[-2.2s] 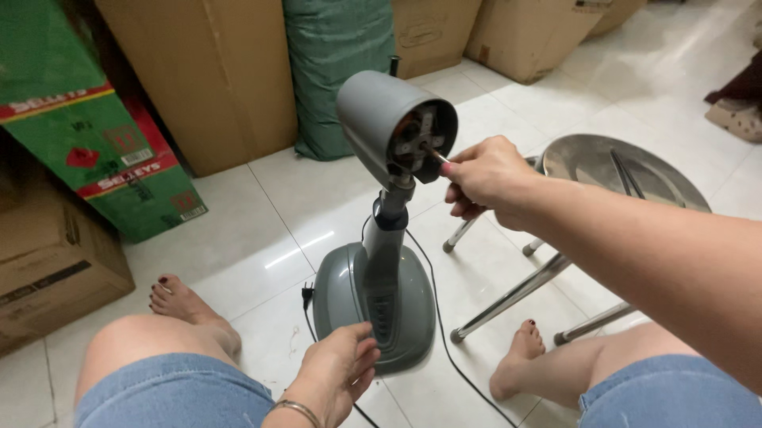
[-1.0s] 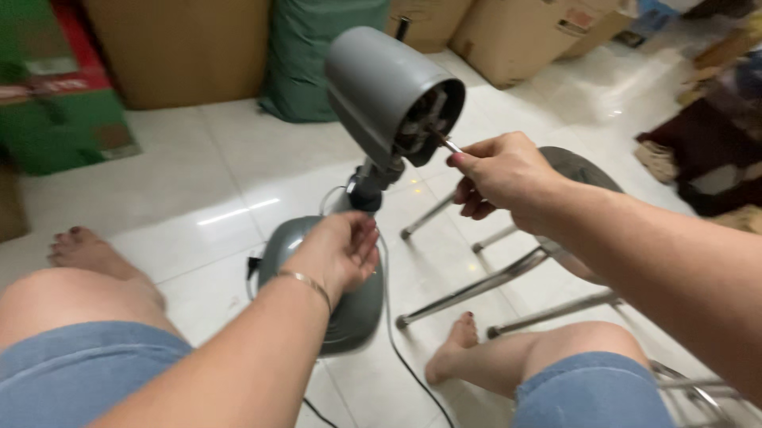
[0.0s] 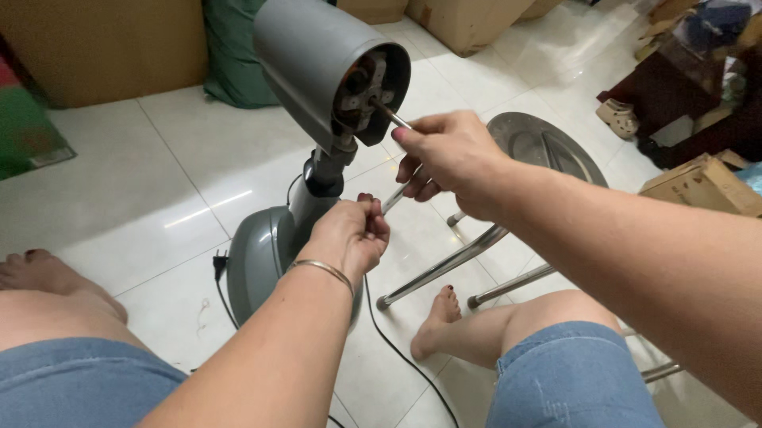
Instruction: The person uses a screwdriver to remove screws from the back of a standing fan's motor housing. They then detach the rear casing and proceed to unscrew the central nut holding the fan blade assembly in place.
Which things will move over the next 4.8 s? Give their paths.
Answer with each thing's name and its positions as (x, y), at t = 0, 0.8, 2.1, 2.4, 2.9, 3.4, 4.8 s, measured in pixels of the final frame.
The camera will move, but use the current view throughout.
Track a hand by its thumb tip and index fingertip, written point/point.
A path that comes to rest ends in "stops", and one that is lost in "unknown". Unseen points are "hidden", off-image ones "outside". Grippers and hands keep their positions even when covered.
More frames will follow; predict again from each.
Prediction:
gray standing fan with motor housing: (327, 74) (329, 66) (319, 47) (324, 58) (346, 60) stops
left hand: (371, 205)/(367, 199) (237, 409)/(216, 392) (359, 100)/(376, 108) (364, 100)/(369, 115) (352, 108)/(353, 115) (277, 179)/(286, 175) (307, 167)/(318, 165)
right hand: (399, 130)/(392, 144) (363, 284)/(363, 294) (412, 143)/(406, 157) (393, 112)/(392, 123) (376, 126)/(379, 146) (372, 130)/(368, 146) (382, 158)/(373, 165)

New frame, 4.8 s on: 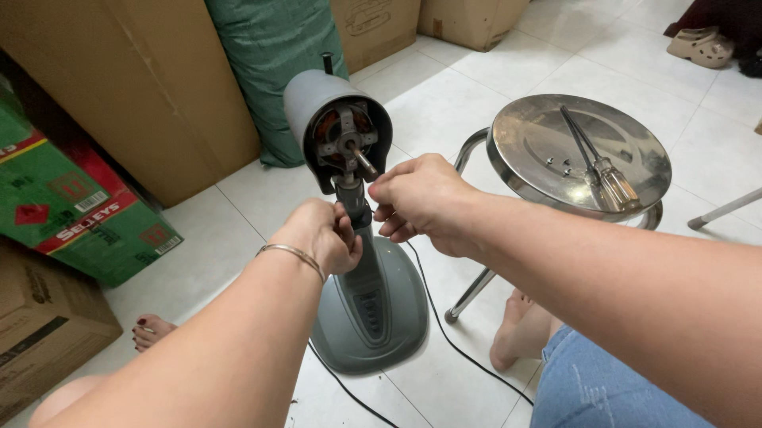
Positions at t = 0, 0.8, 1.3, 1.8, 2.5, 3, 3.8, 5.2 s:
left hand: (333, 210)/(339, 206) (365, 232)/(376, 260) (361, 240)/(359, 265) (350, 157)/(382, 170) (569, 181)/(553, 195) (572, 235)/(571, 246) (610, 217)/(599, 239) (365, 196)/(364, 188)
right hand: (375, 190)/(373, 197) (383, 276)/(393, 291) (390, 338)/(408, 345) (448, 262)/(441, 249) outside outside outside (414, 162)/(410, 156)

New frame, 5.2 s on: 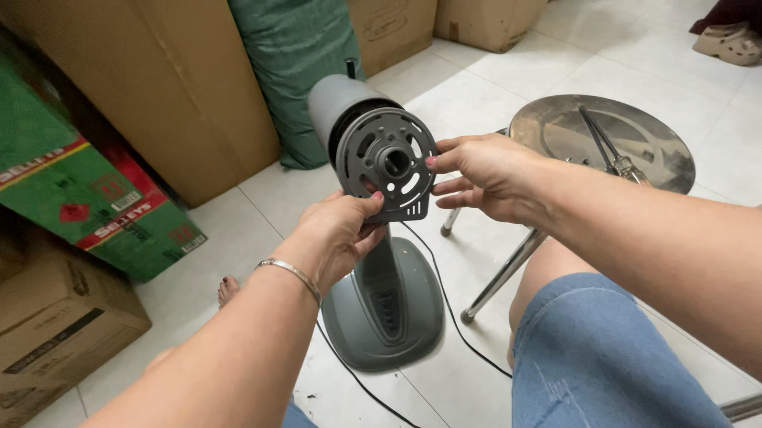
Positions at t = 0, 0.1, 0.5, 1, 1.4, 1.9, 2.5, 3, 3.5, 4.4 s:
round dark gray vented motor cover: (387, 163) (385, 165) (382, 164) (378, 155) (379, 150) (375, 146) (371, 145) (370, 146) (374, 146) (374, 151)
left hand: (379, 195)/(378, 188) (376, 199)/(377, 191) (377, 194)/(376, 193) (372, 190)/(365, 198) (364, 180)/(333, 183) (349, 165)/(334, 173) (343, 169)/(334, 173) (339, 167)/(330, 173) (345, 173)/(340, 171) (354, 176)/(345, 170)
right hand: (426, 162)/(423, 156) (423, 164)/(420, 157) (411, 159)/(413, 154) (385, 152)/(401, 138) (393, 132)/(407, 144) (382, 125)/(401, 136) (375, 122)/(397, 135) (378, 123)/(396, 135) (342, 104)/(376, 124) (335, 125)/(379, 128)

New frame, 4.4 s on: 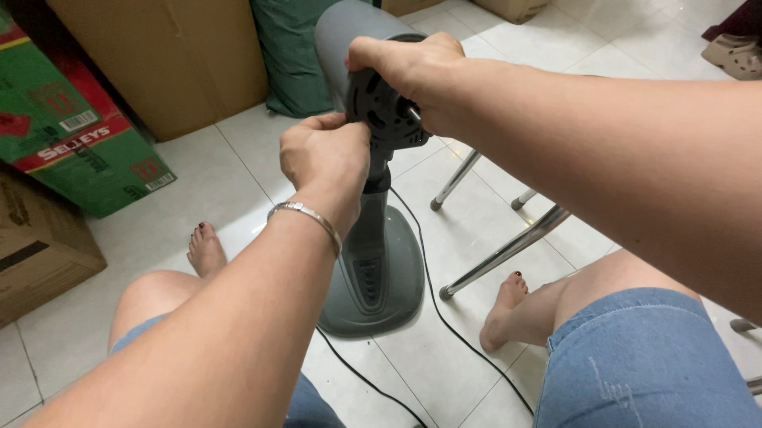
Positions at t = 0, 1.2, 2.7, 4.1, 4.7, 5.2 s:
gray standing fan with motor housing: (350, 42) (350, 42) (364, 45) (365, 59) (365, 54) (361, 41)
round dark gray vented motor cover: (391, 101) (409, 110) (390, 118) (394, 106) (388, 102) (391, 81)
left hand: (363, 129)/(351, 120) (289, 144)/(297, 139) (343, 34)/(341, 93) (357, 120)/(315, 21) (350, 149)/(325, 10) (355, 156)/(290, 28)
right hand: (350, 59)/(397, 74) (367, 59)/(390, 83) (350, 59)/(387, 83) (428, 107)/(428, 79) (420, 114)/(394, 30) (450, 129)/(474, 80)

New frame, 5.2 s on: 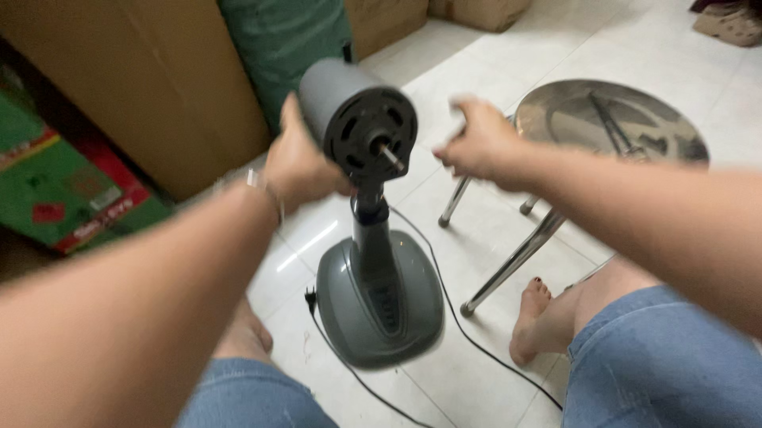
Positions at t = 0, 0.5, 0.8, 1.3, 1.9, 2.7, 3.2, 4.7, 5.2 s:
long screwdriver with clear handle: (617, 132) (617, 132) (617, 132) (617, 132) (617, 132) (617, 132) (617, 132) (575, 209) (562, 302)
small metal screw: hidden hidden hidden hidden hidden (439, 256) (447, 233) (389, 206) (407, 171)
left hand: (356, 193)/(285, 94) (548, 216)/(516, 184) (492, 277)/(466, 270) (460, 290)/(449, 290) (475, 250)/(476, 261) (431, 249)/(444, 265) (434, 233)/(442, 238) (386, 198)/(393, 202) (399, 164)/(405, 169)
right hand: (438, 154)/(453, 107) (529, 174)/(474, 220) (551, 196)/(537, 216) (607, 166)/(616, 160) (563, 155)/(570, 153) (445, 255)/(441, 271) (461, 231)/(449, 229) (562, 159)/(550, 172) (518, 280)/(499, 275)

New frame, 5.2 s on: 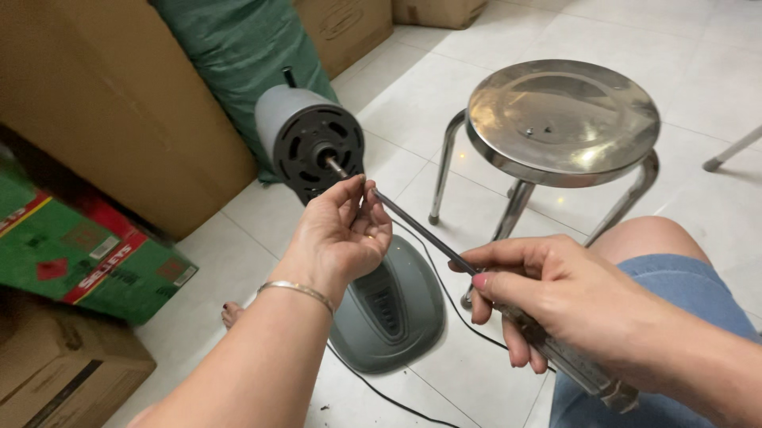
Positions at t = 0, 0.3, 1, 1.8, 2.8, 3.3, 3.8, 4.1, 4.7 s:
long screwdriver with clear handle: (500, 297) (502, 293) (497, 286) (498, 276) (446, 215) (433, 213) (427, 213) (428, 216) (448, 249)
small metal screw: (367, 183) (371, 182) (365, 178) (370, 176) (355, 146) (343, 149) (341, 148) (342, 150) (359, 150)
left hand: (357, 178)/(364, 182) (360, 179)/(367, 181) (361, 174)/(368, 180) (364, 172)/(374, 177) (354, 150)/(356, 147) (355, 162)/(346, 145) (353, 166)/(345, 147) (353, 170)/(347, 150) (349, 147)/(360, 149)
right hand: (480, 275)/(468, 271) (485, 274)/(467, 265) (472, 268)/(458, 263) (473, 259)/(461, 253) (431, 206)/(418, 208) (418, 202)/(406, 203) (413, 201)/(400, 208) (411, 204)/(398, 210) (446, 247)/(430, 249)

